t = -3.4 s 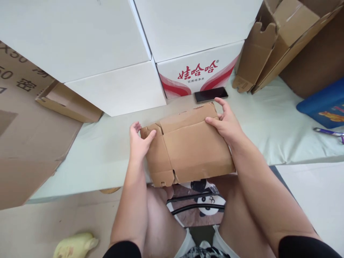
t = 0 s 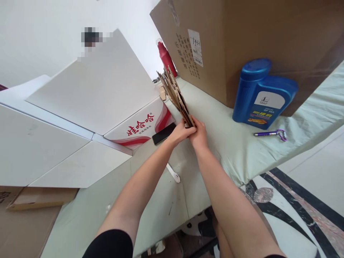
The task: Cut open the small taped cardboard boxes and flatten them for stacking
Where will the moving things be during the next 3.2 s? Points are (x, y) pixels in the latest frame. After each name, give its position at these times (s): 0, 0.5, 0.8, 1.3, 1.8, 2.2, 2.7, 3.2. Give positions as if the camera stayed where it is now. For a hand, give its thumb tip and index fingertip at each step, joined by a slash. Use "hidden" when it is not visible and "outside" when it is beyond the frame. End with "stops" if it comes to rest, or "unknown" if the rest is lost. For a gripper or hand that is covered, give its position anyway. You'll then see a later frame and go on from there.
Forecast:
flattened cardboard box: (180, 97) (177, 94) (179, 93) (176, 93) (189, 85) stops
stack of flattened cardboard: (175, 100) (172, 96) (175, 94) (172, 93) (177, 93) stops
left hand: (195, 128)/(193, 121) (185, 113)/(183, 114) (187, 110)/(186, 116) (185, 104)/(189, 113) (174, 143)/(166, 156) (143, 197)/(137, 216) outside outside
right hand: (190, 129)/(189, 116) (186, 133)/(182, 128) (186, 133)/(182, 131) (188, 130)/(186, 130) (189, 128)/(188, 129) (174, 142)/(173, 142) outside unknown

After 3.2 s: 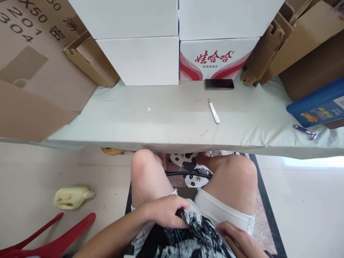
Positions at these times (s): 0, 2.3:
left hand: (188, 230)/(183, 220) (167, 157)/(168, 165)

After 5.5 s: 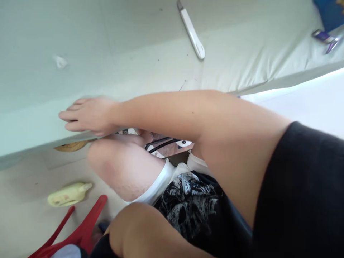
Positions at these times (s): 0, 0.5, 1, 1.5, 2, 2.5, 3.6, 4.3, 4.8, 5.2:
small taped cardboard box: hidden hidden outside outside hidden outside outside outside (106, 12) (112, 22)
right hand: (91, 131)/(92, 120) (88, 133)/(90, 125) (121, 118)/(120, 121) (36, 83)/(31, 93) unknown

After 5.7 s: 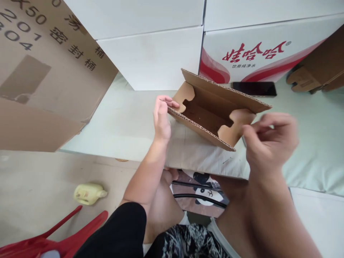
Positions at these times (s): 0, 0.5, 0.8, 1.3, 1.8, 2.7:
small taped cardboard box: (212, 113) (205, 120) (200, 128) (201, 133) (201, 134) (194, 141)
left hand: (163, 99)/(171, 103) (182, 104)/(170, 92) (185, 104)/(175, 93) (189, 105)/(189, 98) (194, 111)/(192, 103) (198, 113)/(192, 104)

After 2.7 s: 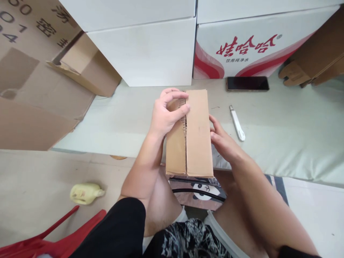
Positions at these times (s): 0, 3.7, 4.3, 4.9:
small taped cardboard box: (188, 133) (255, 110) (230, 89) (197, 107)
left hand: (191, 105)/(186, 97) (211, 109)/(208, 113) (205, 101)/(201, 85) (193, 121)/(194, 100)

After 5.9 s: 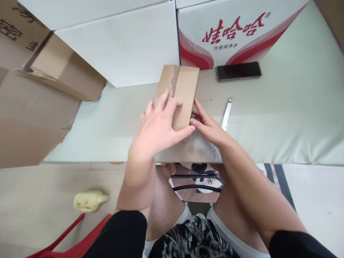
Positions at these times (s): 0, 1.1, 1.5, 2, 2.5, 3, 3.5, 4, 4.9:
small taped cardboard box: (177, 99) (202, 85) (190, 97) (186, 101) (187, 101) (196, 108) (202, 114) (198, 114) (201, 115)
white utility knife: (227, 115) (227, 115) (227, 115) (223, 115) (213, 101) (251, 86) (252, 117) (228, 129) (231, 139)
left hand: (190, 129)/(181, 105) (185, 112)/(186, 120) (172, 96)/(169, 87) (191, 114)/(183, 89) (191, 115)/(171, 84) (203, 121)/(179, 89) (210, 128)/(186, 93) (210, 126)/(186, 94) (196, 116)/(188, 93)
right hand: (188, 120)/(192, 98) (230, 96)/(211, 90) (201, 119)/(192, 114) (218, 120)/(223, 106) (217, 108)/(218, 93) (262, 95)/(248, 80) (226, 109)/(222, 107) (211, 123)/(208, 121) (214, 131)/(217, 136)

